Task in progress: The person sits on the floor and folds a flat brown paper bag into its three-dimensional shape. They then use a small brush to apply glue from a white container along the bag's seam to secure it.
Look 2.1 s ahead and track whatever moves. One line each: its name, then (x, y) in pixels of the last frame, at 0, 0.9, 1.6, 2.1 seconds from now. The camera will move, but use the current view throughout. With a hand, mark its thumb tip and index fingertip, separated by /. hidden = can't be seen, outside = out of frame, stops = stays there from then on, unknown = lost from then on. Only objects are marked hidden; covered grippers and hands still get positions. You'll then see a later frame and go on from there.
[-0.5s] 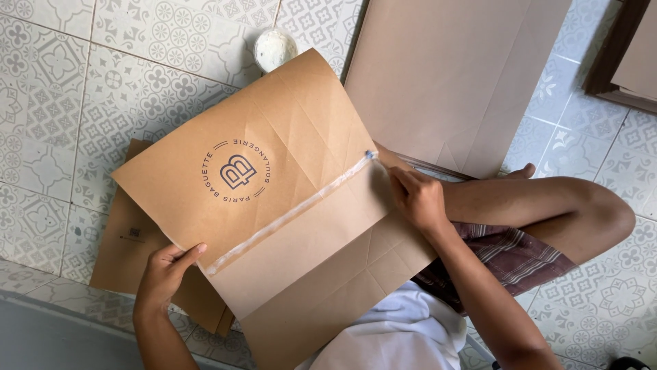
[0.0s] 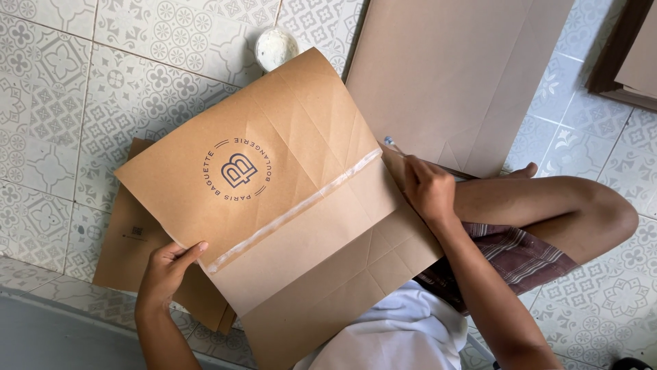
brown paper bag with round blue logo: (285, 211) (287, 213) (286, 211) (306, 198)
small glue brush: (399, 151) (357, 184) (370, 175) (404, 152)
left hand: (205, 245)/(169, 265) (208, 247)/(172, 265) (210, 247)/(176, 265) (226, 240)/(229, 236)
right hand: (411, 163)/(405, 164) (376, 203)/(368, 190) (390, 190)/(382, 189) (415, 166)/(413, 163)

